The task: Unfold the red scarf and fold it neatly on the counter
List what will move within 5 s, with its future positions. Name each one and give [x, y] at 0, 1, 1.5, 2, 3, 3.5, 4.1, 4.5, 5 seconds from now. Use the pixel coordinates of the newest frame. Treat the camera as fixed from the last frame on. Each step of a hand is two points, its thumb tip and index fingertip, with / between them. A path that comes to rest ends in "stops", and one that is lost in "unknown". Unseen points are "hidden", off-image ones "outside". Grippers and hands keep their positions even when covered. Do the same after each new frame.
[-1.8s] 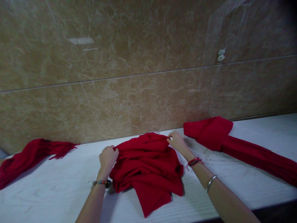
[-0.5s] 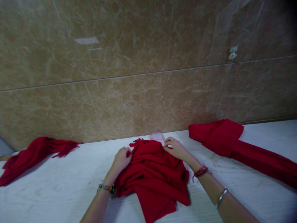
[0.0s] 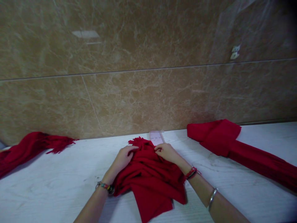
left hand: [132, 153]/[139, 149] [128, 150]/[131, 150] [135, 151]/[137, 154] [130, 150]/[130, 153] [132, 146]/[132, 144] [135, 151]/[137, 152] [135, 147]/[130, 136] [134, 149]/[134, 150] [132, 146]/[133, 148]
right hand: [157, 152]/[153, 152] [165, 142]/[163, 144] [158, 148]/[154, 144] [171, 149]/[167, 149] [161, 143]/[158, 143] [159, 153]/[153, 149] [157, 149]/[153, 139] [175, 136]/[172, 134] [169, 143]/[162, 140]

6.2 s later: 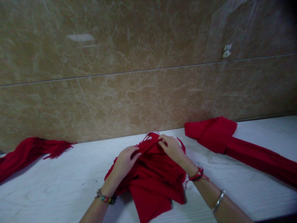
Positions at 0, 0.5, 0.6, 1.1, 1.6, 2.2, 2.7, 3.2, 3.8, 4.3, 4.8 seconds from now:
left hand: [139, 153]/[141, 152] [139, 153]/[142, 152] [141, 154]/[143, 153] [138, 152]/[138, 152] [140, 156]/[141, 156] [139, 153]/[136, 156] [144, 159]/[144, 160] [135, 153]/[138, 151] [137, 153]/[141, 154] [139, 154]/[141, 158] [142, 157]/[145, 160]
right hand: [159, 143]/[157, 143] [154, 149]/[150, 141] [148, 155]/[144, 151] [163, 137]/[161, 139] [148, 154]/[143, 149] [176, 132]/[173, 132] [152, 151]/[148, 152] [185, 126]/[184, 125] [158, 146]/[153, 146] [166, 138]/[164, 132] [149, 163]/[144, 159]

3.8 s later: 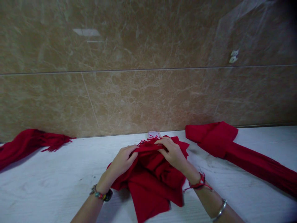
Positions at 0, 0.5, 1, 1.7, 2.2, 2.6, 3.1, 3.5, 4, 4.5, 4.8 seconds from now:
red fringed scarf: [152, 173] [153, 171] [152, 175] [156, 168] [152, 172] [152, 172] [155, 171] [161, 158] [155, 169] [153, 161] [152, 170]
left hand: [137, 151]/[141, 153] [140, 152]/[141, 156] [143, 156]/[145, 159] [141, 153]/[143, 155] [142, 153]/[141, 151] [141, 152]/[141, 152] [145, 159]/[147, 153] [128, 151]/[135, 149] [141, 153]/[144, 155] [127, 143]/[130, 144] [138, 150]/[142, 152]
right hand: [159, 146]/[154, 145] [168, 139]/[166, 133] [149, 162]/[144, 158] [177, 131]/[175, 133] [155, 149]/[149, 142] [156, 153]/[147, 145] [156, 147]/[153, 150] [184, 128]/[182, 131] [150, 157]/[143, 144] [163, 139]/[160, 139] [161, 145]/[159, 140]

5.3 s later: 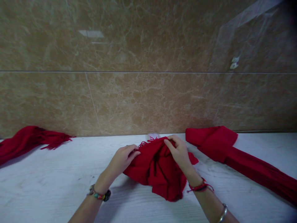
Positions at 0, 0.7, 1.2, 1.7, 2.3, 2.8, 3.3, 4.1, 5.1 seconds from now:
red fringed scarf: [159, 167] [162, 165] [160, 156] [166, 170] [163, 175] [166, 174] [158, 177] [180, 151] [159, 172]
left hand: [139, 152]/[139, 153] [130, 150]/[133, 150] [115, 136]/[115, 137] [136, 147]/[136, 149] [141, 151]/[142, 153] [139, 154]/[141, 156] [130, 148]/[133, 151] unknown
right hand: [164, 140]/[164, 143] [183, 137]/[181, 133] [178, 138]/[172, 136] [172, 141]/[165, 135] [152, 152]/[150, 154] [171, 138]/[170, 141] [157, 150]/[154, 147] [215, 81]/[210, 81] [149, 148]/[148, 150]

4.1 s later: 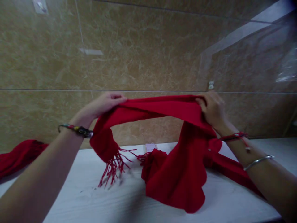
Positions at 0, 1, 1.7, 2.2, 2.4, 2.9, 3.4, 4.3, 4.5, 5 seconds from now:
red fringed scarf: [174, 158] [157, 179] [161, 184] [163, 182] [163, 181] [163, 183] [163, 184] [165, 178] [167, 181] [167, 181]
right hand: [195, 104]/[192, 103] [148, 157]/[147, 159] [152, 161]/[147, 157] [164, 145]/[164, 147] [164, 147]/[161, 146] [149, 166]/[143, 163] [147, 166]/[144, 163] [166, 143]/[167, 145] [159, 149]/[159, 151] [157, 156]/[155, 156]

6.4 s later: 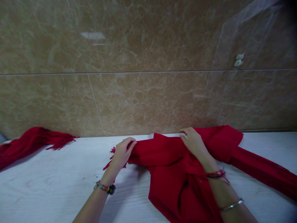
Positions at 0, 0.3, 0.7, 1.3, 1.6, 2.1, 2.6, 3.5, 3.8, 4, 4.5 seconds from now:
red fringed scarf: [171, 172] [171, 177] [170, 177] [173, 179] [174, 178] [174, 177] [173, 170] [175, 171] [177, 166] [179, 158] [188, 162]
left hand: [136, 142]/[137, 145] [144, 148]/[145, 151] [145, 152]/[146, 152] [144, 150]/[146, 150] [144, 157]/[149, 152] [150, 158]/[149, 157] [131, 144]/[132, 144] [144, 139]/[139, 132] [163, 139]/[156, 127] [148, 118]/[150, 117] [178, 136]/[179, 134]
right hand: [179, 134]/[177, 133] [151, 151]/[149, 148] [157, 145]/[155, 147] [153, 153]/[149, 147] [165, 144]/[163, 140] [173, 133]/[173, 133] [196, 127]/[196, 127] [154, 123]/[151, 125] [166, 115]/[164, 117] [193, 94]/[189, 97] [203, 99]/[200, 102]

